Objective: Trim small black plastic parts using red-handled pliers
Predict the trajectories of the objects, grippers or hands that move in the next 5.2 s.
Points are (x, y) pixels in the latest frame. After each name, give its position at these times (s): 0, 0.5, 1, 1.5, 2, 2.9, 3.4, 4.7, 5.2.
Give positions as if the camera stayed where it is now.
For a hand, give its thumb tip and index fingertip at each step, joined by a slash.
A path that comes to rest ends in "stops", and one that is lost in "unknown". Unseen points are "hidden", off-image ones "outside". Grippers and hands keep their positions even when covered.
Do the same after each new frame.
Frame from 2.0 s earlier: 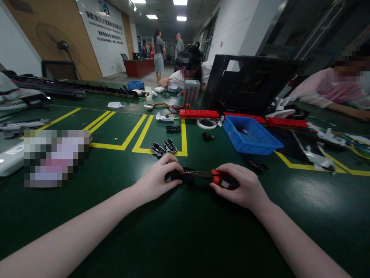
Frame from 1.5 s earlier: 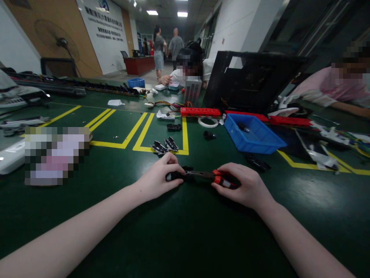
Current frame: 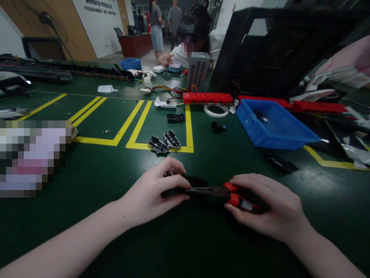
red-handled needle-nose pliers: (228, 194) (228, 194) (230, 190) (229, 176) stops
small black plastic part: (186, 186) (187, 190) (188, 188) (189, 193) (191, 197) (196, 199) (200, 204) (199, 207) (199, 208)
left hand: (183, 193)/(190, 190) (183, 195)/(189, 192) (183, 194)/(190, 188) (182, 198)/(188, 194) (184, 200)/(191, 193) (190, 206)/(198, 175) (193, 210)/(201, 182) (194, 219)/(195, 208) (193, 219)/(194, 209)
right hand: (230, 200)/(230, 186) (230, 200)/(230, 185) (231, 195)/(232, 181) (238, 189)/(231, 182) (233, 216)/(230, 221) (224, 205)/(217, 210) (229, 201)/(223, 202) (215, 209)/(207, 214) (213, 213)/(204, 216)

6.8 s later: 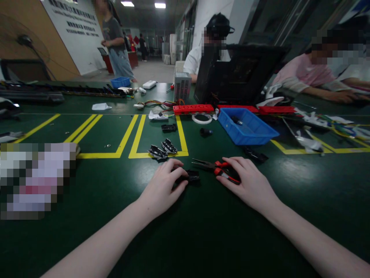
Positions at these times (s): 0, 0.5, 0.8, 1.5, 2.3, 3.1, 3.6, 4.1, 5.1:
red-handled needle-nose pliers: (217, 168) (219, 169) (220, 170) (222, 182) (222, 180) (220, 182) (221, 182) stops
left hand: (186, 180)/(189, 177) (185, 180)/(191, 178) (185, 181)/(191, 179) (185, 180)/(191, 178) (184, 182)/(192, 180) (187, 185)/(190, 182) (188, 183)/(194, 167) (194, 187)/(190, 174) (193, 188)/(193, 172)
right hand: (219, 176)/(224, 160) (228, 178)/(226, 157) (225, 181)/(228, 161) (229, 188)/(230, 169) (230, 186)/(231, 168) (228, 188)/(228, 170) (228, 189)/(227, 173) (227, 189)/(227, 173) (228, 189)/(226, 170)

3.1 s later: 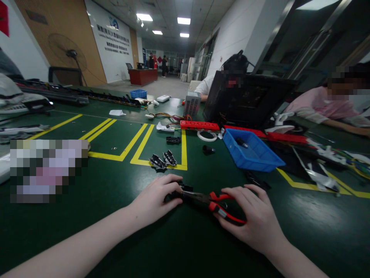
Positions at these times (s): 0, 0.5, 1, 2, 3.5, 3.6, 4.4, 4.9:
left hand: (178, 200)/(182, 196) (180, 197)/(188, 182) (185, 203)/(184, 189) (183, 204)/(187, 187) (183, 205)/(192, 191) (183, 205)/(192, 190) (182, 204)/(185, 202) (181, 204)/(181, 202)

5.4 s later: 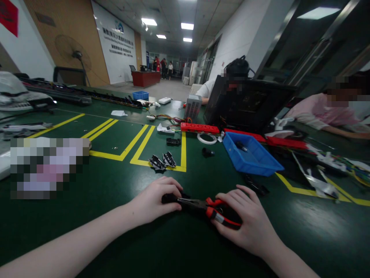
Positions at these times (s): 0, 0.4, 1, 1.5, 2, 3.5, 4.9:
right hand: (216, 216)/(216, 198) (217, 216)/(216, 198) (217, 216)/(216, 197) (219, 218)/(215, 197) (217, 218)/(214, 198) (218, 213)/(219, 193) (221, 214)/(221, 191)

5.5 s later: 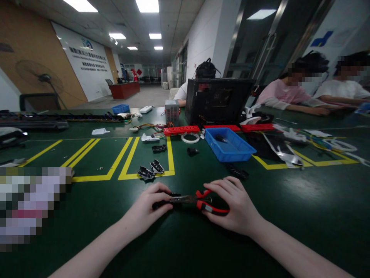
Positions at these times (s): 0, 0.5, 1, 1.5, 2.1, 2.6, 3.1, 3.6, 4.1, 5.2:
left hand: (169, 204)/(175, 203) (169, 204)/(174, 204) (169, 201)/(174, 203) (168, 200)/(173, 203) (169, 205)/(175, 191) (167, 204)/(174, 194) (167, 205)/(175, 196) (167, 205)/(175, 198) (168, 205)/(175, 199) (167, 203)/(176, 191)
right hand: (207, 207)/(204, 186) (206, 210)/(204, 191) (205, 211)/(202, 195) (205, 212)/(202, 195) (206, 207)/(203, 191) stops

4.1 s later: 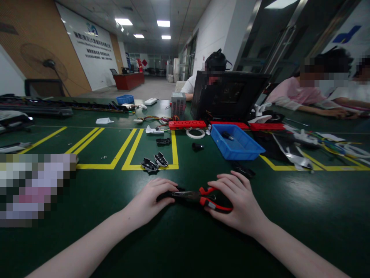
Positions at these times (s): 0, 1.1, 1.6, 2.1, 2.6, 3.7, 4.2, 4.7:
left hand: (172, 198)/(179, 193) (171, 196)/(181, 185) (172, 196)/(181, 187) (172, 196)/(179, 193) (173, 197)/(178, 193) (174, 200)/(181, 196) (174, 201)/(182, 197) (175, 199)/(187, 191)

